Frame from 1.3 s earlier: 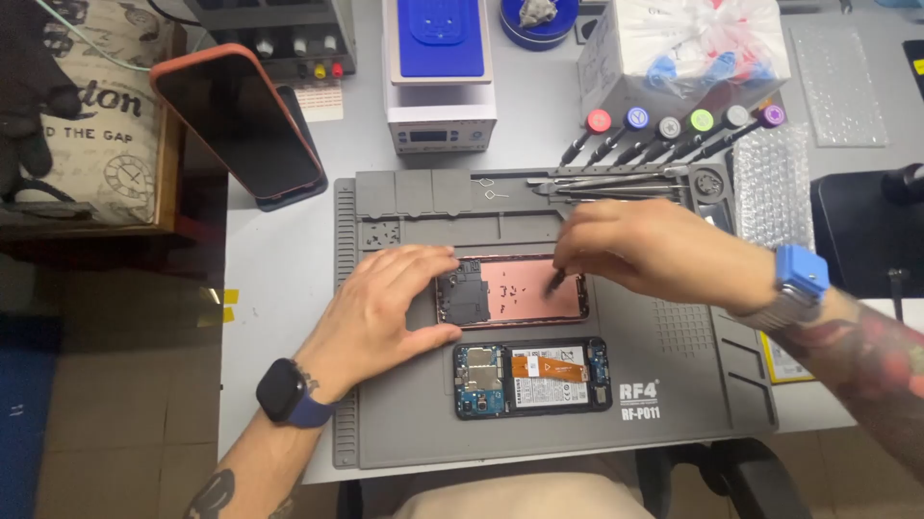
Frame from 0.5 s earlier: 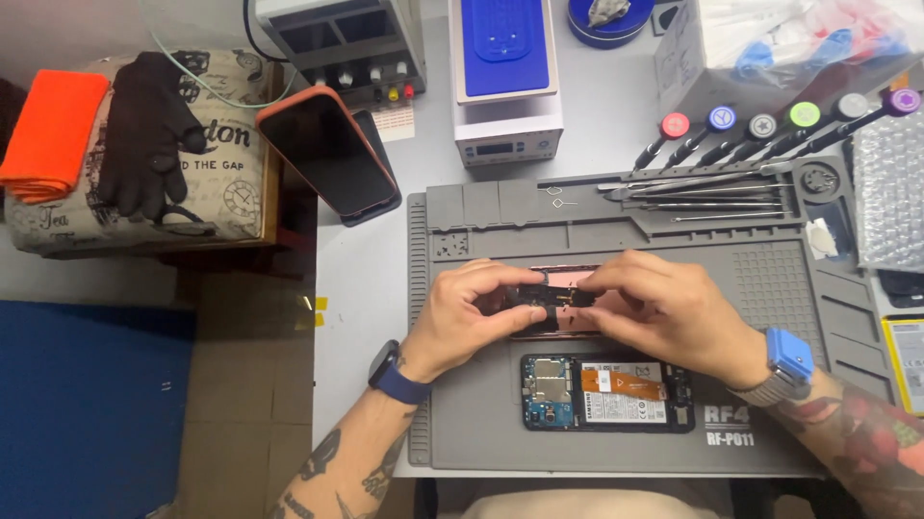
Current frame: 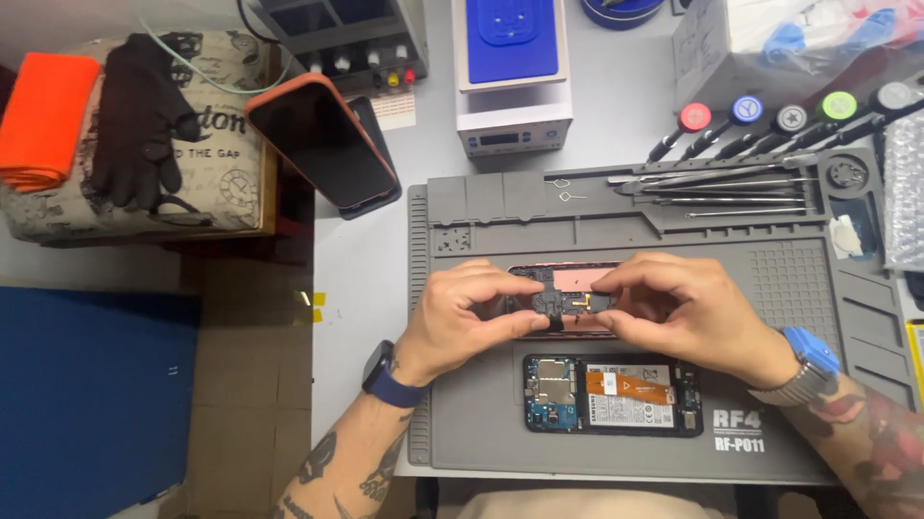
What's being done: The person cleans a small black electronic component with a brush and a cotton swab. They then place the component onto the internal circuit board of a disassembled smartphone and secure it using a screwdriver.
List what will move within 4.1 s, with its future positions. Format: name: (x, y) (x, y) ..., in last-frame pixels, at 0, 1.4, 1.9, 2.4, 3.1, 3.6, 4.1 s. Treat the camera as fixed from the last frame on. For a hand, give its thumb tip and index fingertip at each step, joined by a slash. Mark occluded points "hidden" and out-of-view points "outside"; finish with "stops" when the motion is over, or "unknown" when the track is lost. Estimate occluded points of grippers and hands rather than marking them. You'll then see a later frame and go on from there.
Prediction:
small black phone speaker component: (560, 303) (555, 311) (550, 304) (540, 309) (528, 302) stops
right hand: (603, 318)/(596, 291) (604, 316)/(595, 294) outside outside (576, 316)/(549, 305) (555, 330)/(537, 313) (551, 339)/(538, 308)

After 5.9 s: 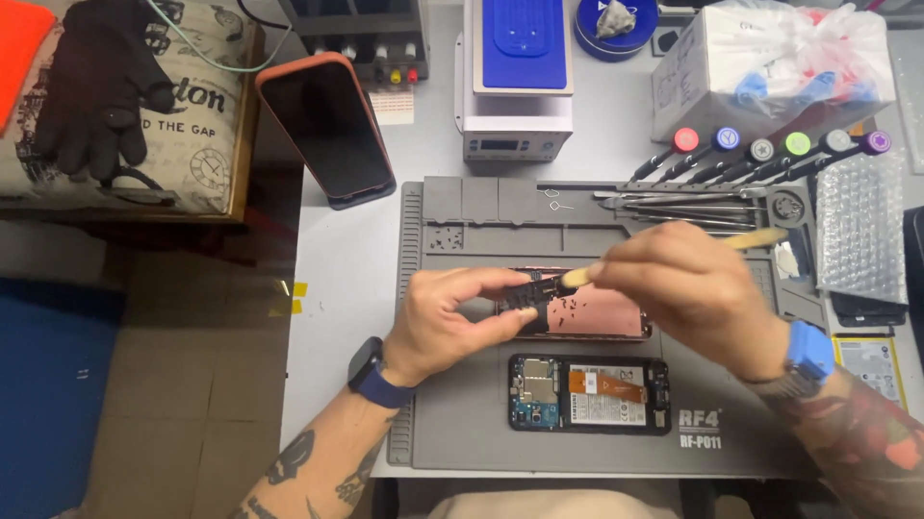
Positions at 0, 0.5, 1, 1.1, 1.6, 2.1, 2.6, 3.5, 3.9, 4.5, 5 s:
small black phone speaker component: (531, 294) (548, 309) (551, 358) (549, 356) (539, 316) (545, 309) stops
bamboo toothbrush: (674, 257) (642, 277) (619, 298) (615, 291) (709, 305) (659, 328) (642, 328) (646, 343) (645, 325) (635, 333) (635, 331)
left hand: (530, 315)/(524, 281) (551, 342)/(541, 301) (529, 401)/(557, 288) (531, 408)/(562, 293) (535, 376)/(520, 306) (539, 362)/(512, 299) (541, 364)/(506, 304) (542, 365)/(509, 302) (547, 367)/(517, 308) (547, 363)/(515, 303) (545, 359)/(513, 299)
right hand: (616, 280)/(594, 276) (587, 283)/(582, 302) (568, 321)/(573, 334) (566, 316)/(573, 331) (654, 291)/(631, 310) (655, 347)/(636, 313) (633, 341)/(620, 314) (641, 356)/(623, 333) (640, 336)/(626, 312) (629, 349)/(611, 327) (630, 343)/(612, 316)

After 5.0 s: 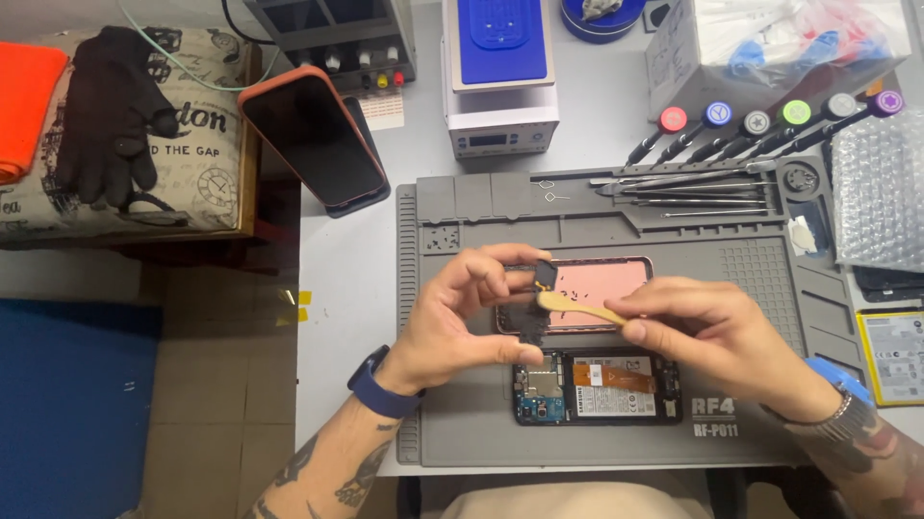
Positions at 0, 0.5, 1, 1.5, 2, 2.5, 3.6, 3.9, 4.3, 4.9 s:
small black phone speaker component: (537, 304) (532, 300) (529, 301) (534, 305) (532, 307) (530, 312) (535, 324) (522, 293) (528, 293) (538, 294)
bamboo toothbrush: (635, 321) (647, 329) (639, 332) (639, 342) (642, 333) (642, 326) (644, 376) (760, 320) (748, 288) (783, 321)
left hand: (536, 356)/(499, 298) (528, 356)/(490, 298) (528, 357)/(490, 299) (531, 363)/(492, 301) (535, 364)/(492, 305) (531, 368)/(488, 305) (529, 374)/(491, 311) (520, 349)/(490, 288) (527, 346)/(499, 291) (535, 344)/(518, 295)
right hand: (630, 334)/(611, 308) (642, 341)/(622, 323) (639, 345)/(614, 327) (640, 357)/(616, 333) (644, 345)/(620, 326) (645, 342)/(622, 318) (639, 388)/(607, 370) (760, 342)/(742, 297) (740, 302)/(732, 274) (767, 330)/(792, 320)

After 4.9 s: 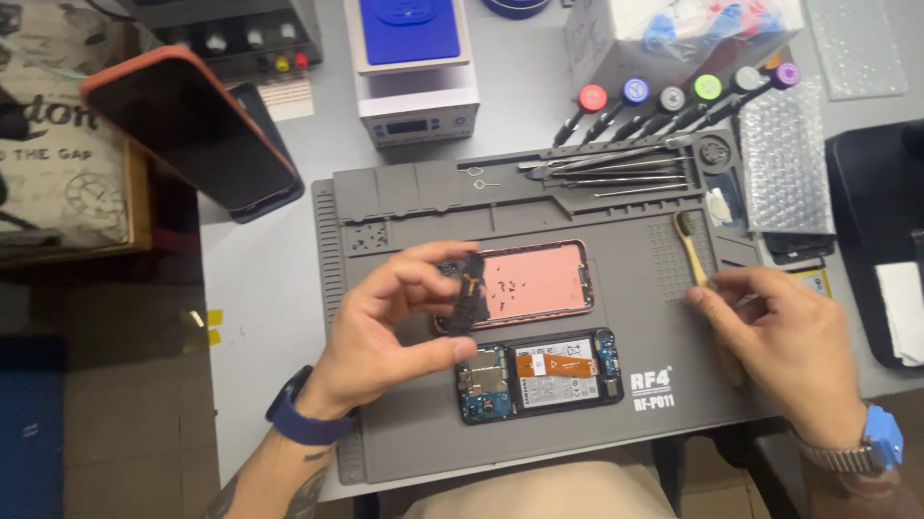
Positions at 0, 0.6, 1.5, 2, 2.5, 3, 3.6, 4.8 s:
small black phone speaker component: (468, 294) (526, 377) (630, 356) (614, 366) stops
left hand: (469, 348)/(446, 297) (494, 353)/(509, 355) (570, 408)/(576, 382) (568, 407)/(577, 371) (568, 409)/(575, 374) (569, 408)/(577, 371) (569, 410)/(575, 373) (576, 391)/(595, 372)
right hand: (693, 301)/(714, 289) (534, 381)/(543, 352) (633, 361)/(623, 323) (621, 377)/(608, 341) (607, 385)/(601, 329) stops

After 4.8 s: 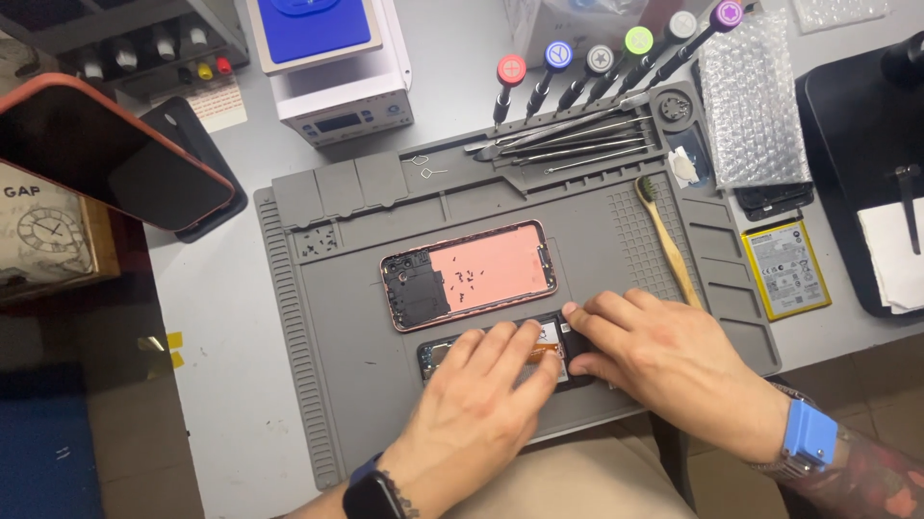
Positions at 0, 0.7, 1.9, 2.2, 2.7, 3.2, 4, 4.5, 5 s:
left hand: (532, 379)/(549, 358) (542, 402)/(576, 355) (545, 398)/(582, 367) (542, 400)/(580, 369) (543, 396)/(579, 369) (531, 379)/(551, 363) (531, 397)/(534, 352) stops
right hand: (573, 367)/(570, 311) (598, 381)/(583, 308) (602, 404)/(601, 371) (596, 375)/(589, 340) (596, 390)/(590, 346) (585, 379)/(576, 311) (581, 384)/(555, 310) (580, 383)/(561, 310) (582, 372)/(568, 312)

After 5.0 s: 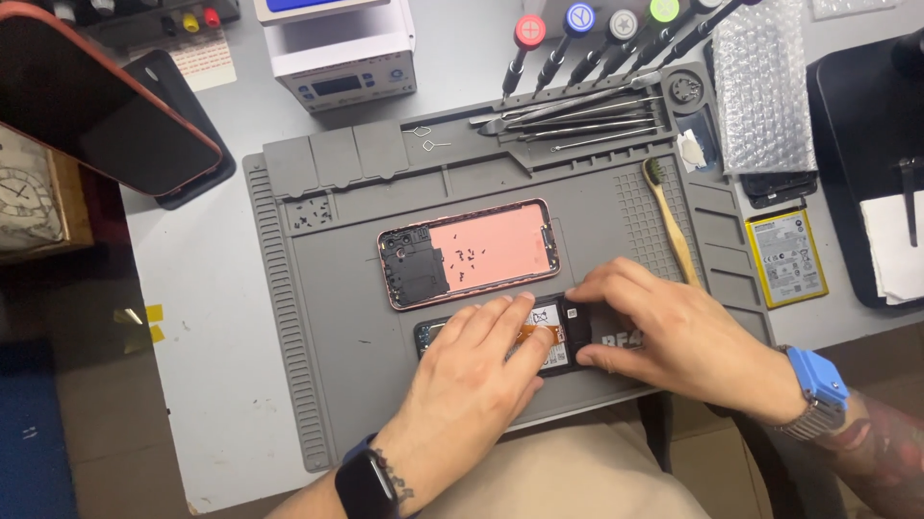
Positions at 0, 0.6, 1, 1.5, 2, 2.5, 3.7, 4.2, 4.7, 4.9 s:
left hand: (530, 375)/(542, 333) (530, 376)/(545, 333) (532, 375)/(545, 333) (535, 382)/(567, 336) (551, 376)/(578, 332) (552, 364)/(578, 330) (554, 369)/(583, 349) (540, 377)/(578, 352) (524, 378)/(580, 350) (536, 373)/(583, 348)
right hand: (584, 355)/(572, 295) (582, 358)/(566, 296) (582, 358)/(576, 302) (584, 356)/(575, 301) (613, 329)/(602, 296) (608, 344)/(583, 302) (604, 386)/(607, 365) (598, 392)/(595, 365) (600, 396)/(599, 349) (601, 381)/(600, 352)

